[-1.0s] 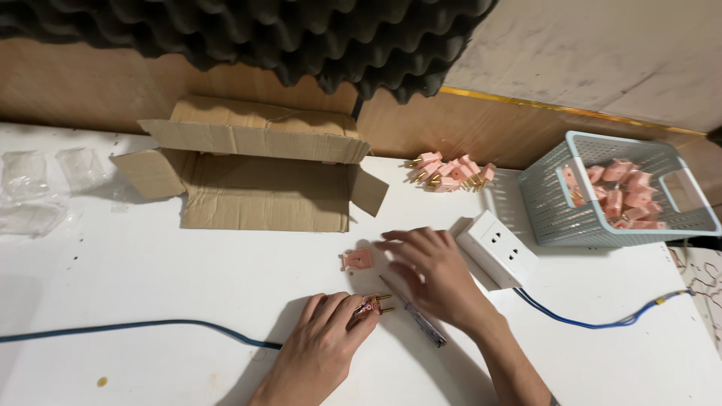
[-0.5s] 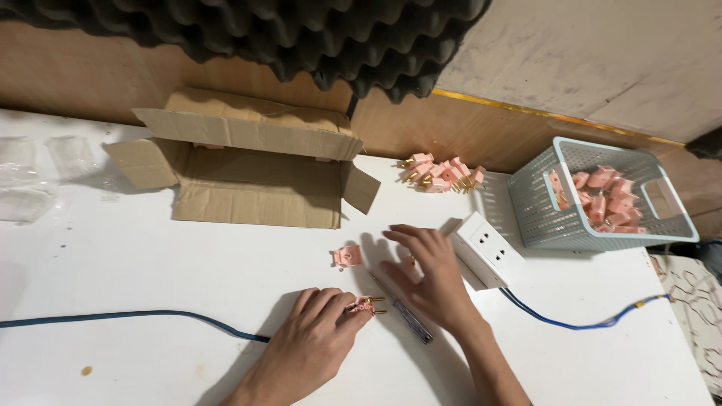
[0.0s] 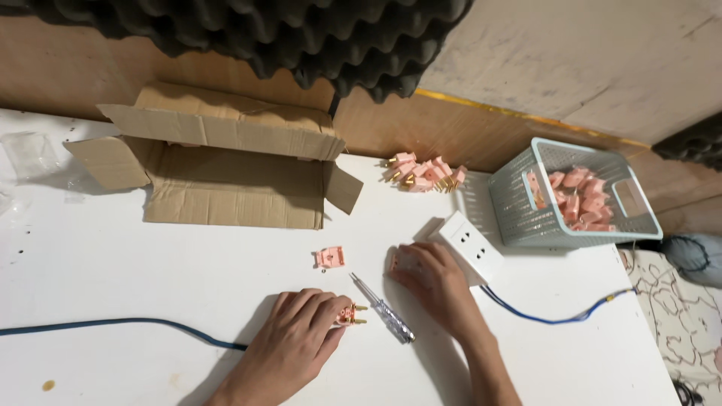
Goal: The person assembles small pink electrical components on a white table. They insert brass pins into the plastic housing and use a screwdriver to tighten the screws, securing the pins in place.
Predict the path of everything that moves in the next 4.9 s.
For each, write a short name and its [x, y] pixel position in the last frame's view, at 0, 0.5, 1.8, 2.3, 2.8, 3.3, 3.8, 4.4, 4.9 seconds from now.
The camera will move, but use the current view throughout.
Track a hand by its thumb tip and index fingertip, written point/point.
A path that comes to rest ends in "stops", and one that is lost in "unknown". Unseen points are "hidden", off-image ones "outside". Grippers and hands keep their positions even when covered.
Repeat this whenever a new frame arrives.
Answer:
clear-handled screwdriver: [387, 314] [387, 314] [434, 275] [400, 301] [395, 302] [396, 305] [395, 310] [389, 309] [395, 306]
small pink plastic insert: [395, 262] [352, 311] hidden hidden hidden hidden hidden hidden hidden
left hand: [344, 328]/[348, 310] [342, 327]/[343, 307] [353, 321]/[355, 321] [350, 327]/[347, 296] [349, 323]/[349, 293] [348, 323]/[349, 290] [345, 325]/[347, 287] [346, 324]/[352, 291] [351, 321]/[352, 293]
right hand: [397, 274]/[402, 249] [355, 321]/[353, 303] [424, 282]/[429, 273] [402, 308]/[393, 295] [400, 311]/[386, 296] [402, 306]/[385, 291] [404, 308]/[394, 267] [409, 323]/[389, 266] [402, 308]/[394, 269]

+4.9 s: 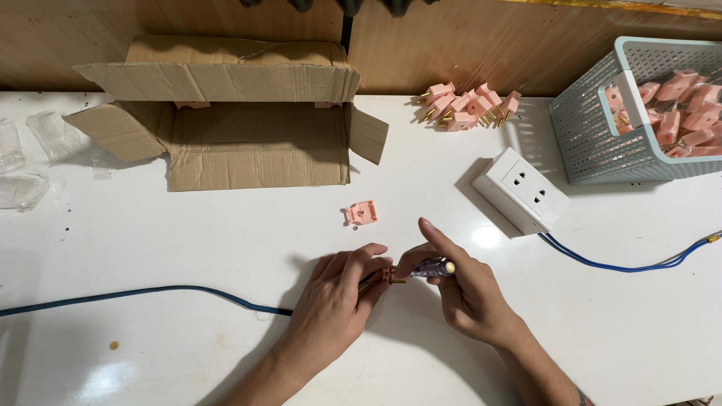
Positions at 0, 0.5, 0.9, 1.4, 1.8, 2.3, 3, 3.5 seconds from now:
clear-handled screwdriver: [430, 268] [427, 269] [407, 275] [406, 270] [418, 267] [408, 280] [412, 282] [408, 290]
right hand: [440, 269]/[426, 226] [437, 271]/[423, 227] [436, 281]/[396, 275] [414, 272]/[396, 256] [434, 267]/[400, 259] [404, 294]/[396, 266] [398, 300]/[414, 276] [405, 301]/[396, 278]

